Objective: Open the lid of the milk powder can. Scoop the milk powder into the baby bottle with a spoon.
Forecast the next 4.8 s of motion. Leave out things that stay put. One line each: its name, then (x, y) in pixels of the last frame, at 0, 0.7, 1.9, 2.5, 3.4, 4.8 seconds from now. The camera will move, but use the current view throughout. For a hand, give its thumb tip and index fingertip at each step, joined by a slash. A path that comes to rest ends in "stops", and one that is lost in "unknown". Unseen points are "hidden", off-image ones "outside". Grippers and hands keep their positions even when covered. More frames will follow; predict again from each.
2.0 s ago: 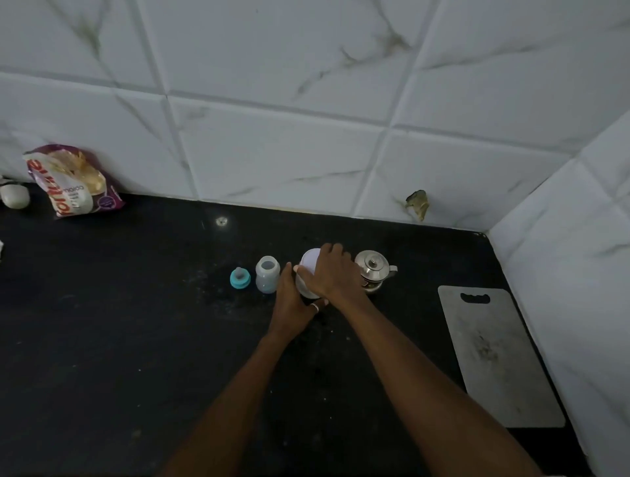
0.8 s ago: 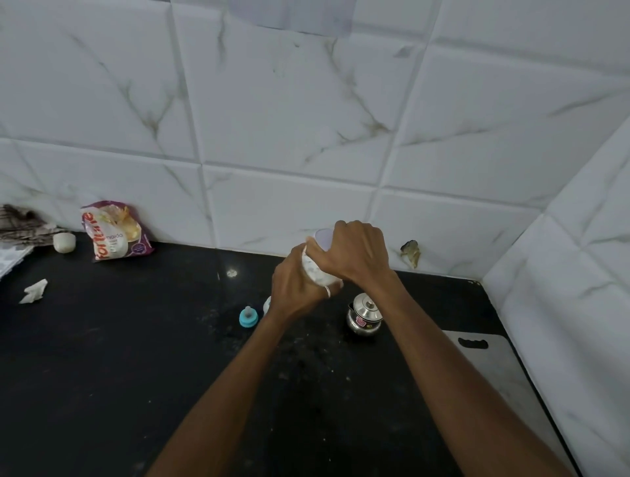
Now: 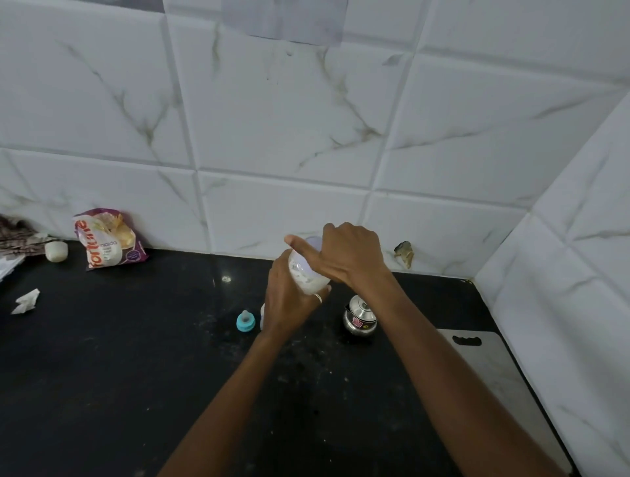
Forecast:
clear milk powder jar: (308, 275) (306, 284) (303, 288) (290, 282) (268, 312) (284, 322)
round lavender jar lid: (315, 248) (318, 260) (314, 264) (334, 268) (328, 361) (332, 365)
pale green measuring scoop: hidden hidden hidden (301, 279) (281, 309) hidden
left hand: (331, 275)/(322, 255) (324, 301)/(302, 257) (297, 308)/(291, 287) (310, 300)/(299, 273) (291, 334)/(260, 300) (302, 342)/(275, 298)
right hand: (293, 238)/(335, 251) (300, 258)/(336, 250) (291, 270)/(321, 250) (318, 277)/(336, 244) (311, 368)/(332, 341) (301, 323)/(301, 307)

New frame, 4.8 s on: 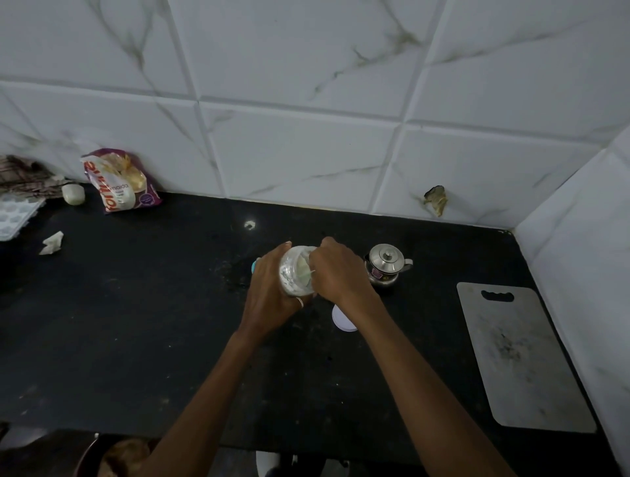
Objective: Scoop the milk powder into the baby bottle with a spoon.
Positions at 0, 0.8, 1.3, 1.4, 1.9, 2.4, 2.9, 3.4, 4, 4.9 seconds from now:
clear milk powder jar: (296, 272) (291, 276) (289, 275) (285, 275) (279, 274) (265, 275) (246, 280) (301, 288) (328, 261) (326, 265)
pale green measuring scoop: hidden (301, 268) (304, 265) (307, 262) (308, 260) (306, 253) (302, 241) (329, 233) (355, 225) (329, 232)
left hand: (315, 293)/(287, 246) (306, 300)/(280, 251) (304, 294)/(286, 256) (302, 290)/(289, 259) (299, 290)/(290, 261) (282, 292)/(275, 264) (270, 297)/(254, 273) (326, 307)/(305, 277) (347, 283)/(322, 255) (297, 275)/(283, 254)
right hand: (314, 274)/(314, 257) (316, 277)/(304, 273) (322, 262)/(317, 256) (326, 259)/(323, 253) (329, 260)/(326, 252) (328, 257)/(324, 250) (321, 251)/(318, 243) (346, 246)/(345, 237) (372, 237)/(371, 229) (346, 244)/(345, 237)

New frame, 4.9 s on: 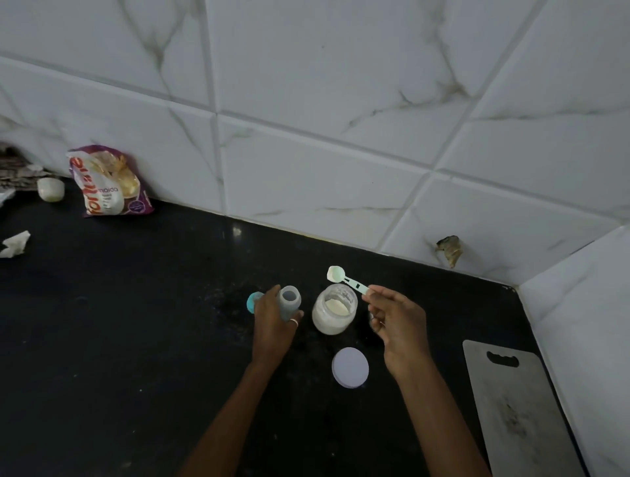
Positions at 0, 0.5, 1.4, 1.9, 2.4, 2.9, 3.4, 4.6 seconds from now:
pale green measuring scoop: (348, 280) (364, 203) (339, 179) (329, 168) (329, 165) (329, 164) (329, 166) (355, 296)
clear baby bottle: (288, 302) (301, 232) (304, 200) (300, 192) (299, 190) (301, 189) (302, 193) (301, 298)
left hand: (299, 318)/(286, 292) (319, 249)/(298, 214) (329, 213)/(297, 170) (325, 203)/(293, 161) (325, 202)/(291, 160) (323, 202)/(291, 162) (326, 204)/(293, 164) (316, 312)/(301, 284)
right hand: (366, 297)/(365, 289) (390, 227)/(392, 217) (378, 180)/(368, 175) (381, 185)/(367, 170) (381, 182)/(369, 165) (378, 183)/(367, 165) (380, 188)/(368, 169) (378, 289)/(365, 286)

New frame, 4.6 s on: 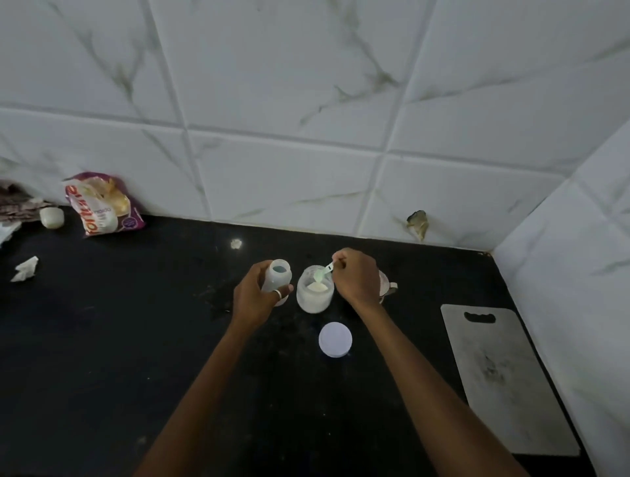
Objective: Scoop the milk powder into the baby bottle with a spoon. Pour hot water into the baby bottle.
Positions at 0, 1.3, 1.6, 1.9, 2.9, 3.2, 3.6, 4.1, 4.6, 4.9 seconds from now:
clear baby bottle: (278, 279) (307, 270) (308, 274) (306, 277) (246, 171) (244, 171) (242, 177) (242, 181) stops
small steel kettle: (383, 286) (374, 288) (374, 288) (375, 285) (309, 118) (270, 113) (264, 118) (258, 112) (253, 115) (253, 112)
left hand: (292, 289)/(276, 267) (321, 282)/(305, 257) (321, 285)/(306, 260) (319, 288)/(303, 263) (266, 172)/(239, 143) (263, 175)/(237, 146) (259, 181)/(233, 151) (260, 184)/(235, 154) (257, 187)/(233, 157) (255, 190)/(231, 158)
right hand: (344, 262)/(334, 262) (389, 272)/(388, 288) (389, 270)/(383, 290) (386, 268)/(385, 283) (325, 75)/(348, 87) (285, 69)/(312, 82) (273, 76)/(301, 75) (263, 71)/(289, 66) (257, 74)/(284, 68) (257, 72)/(284, 62)

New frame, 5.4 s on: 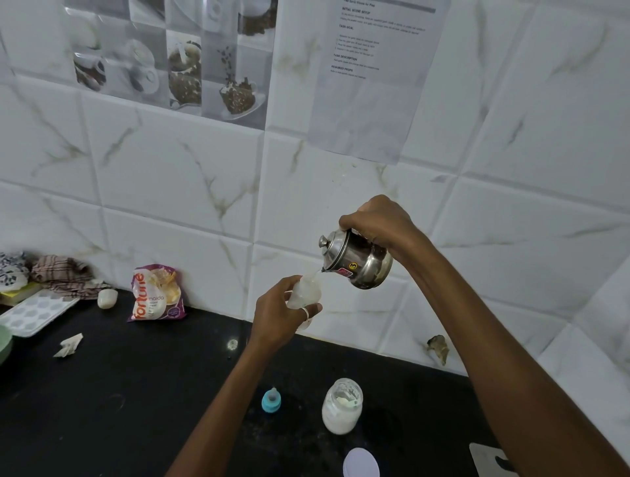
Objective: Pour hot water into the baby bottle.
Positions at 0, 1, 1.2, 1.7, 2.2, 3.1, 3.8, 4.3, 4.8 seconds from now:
clear baby bottle: (305, 298) (303, 299) (303, 299) (305, 298) (306, 298) (308, 295) (310, 292) (327, 292) (361, 315)
small steel kettle: (356, 259) (354, 258) (354, 258) (357, 259) (358, 258) (360, 257) (361, 264) (379, 278) (426, 325)
left hand: (319, 304)/(300, 277) (316, 305)/(297, 277) (317, 305)/(297, 278) (319, 305)/(300, 277) (320, 305)/(301, 278) (323, 302)/(303, 275) (325, 296)/(304, 269) (342, 294)/(323, 268) (376, 321)/(357, 294)
right hand: (346, 227)/(366, 227) (340, 228)/(360, 226) (341, 228)/(360, 227) (343, 229)/(362, 226) (345, 226)/(366, 224) (351, 224)/(374, 225) (367, 230)/(380, 233) (401, 254)/(413, 266) (452, 302)/(462, 322)

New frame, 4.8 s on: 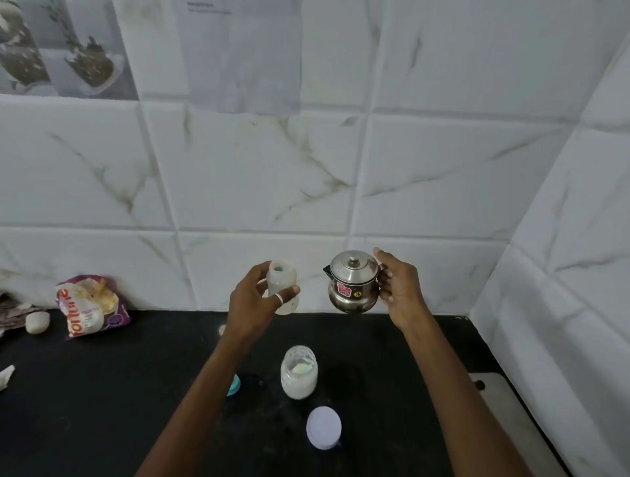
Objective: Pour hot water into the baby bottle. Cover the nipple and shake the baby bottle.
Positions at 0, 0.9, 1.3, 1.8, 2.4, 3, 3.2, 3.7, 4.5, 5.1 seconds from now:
clear baby bottle: (282, 286) (291, 334) (291, 339) (291, 336) (230, 333) (171, 359) (169, 364) (170, 365) (246, 285) (248, 288)
small steel kettle: (353, 281) (356, 357) (354, 365) stops
bottle nipple with blue ring: (233, 385) (233, 385) (233, 385) (233, 385) (233, 385) (230, 384) (230, 387) (234, 370) (250, 245) (254, 256)
left hand: (297, 288)/(277, 265) (301, 345)/(287, 321) (299, 350)/(286, 325) (301, 347)/(286, 323) (243, 342)/(226, 317) (183, 367)/(169, 343) (181, 373)/(168, 349) (183, 373)/(170, 348) (257, 280)/(245, 257) (262, 281)/(252, 257)
right hand: (374, 252)/(383, 270) (372, 344)/(368, 347) (369, 353)/(369, 357) (375, 348)/(374, 361) (297, 330)/(307, 325) (215, 379)/(226, 356) (220, 390)/(223, 366) (228, 374)/(225, 353) (252, 254)/(230, 235) (255, 264)/(236, 246)

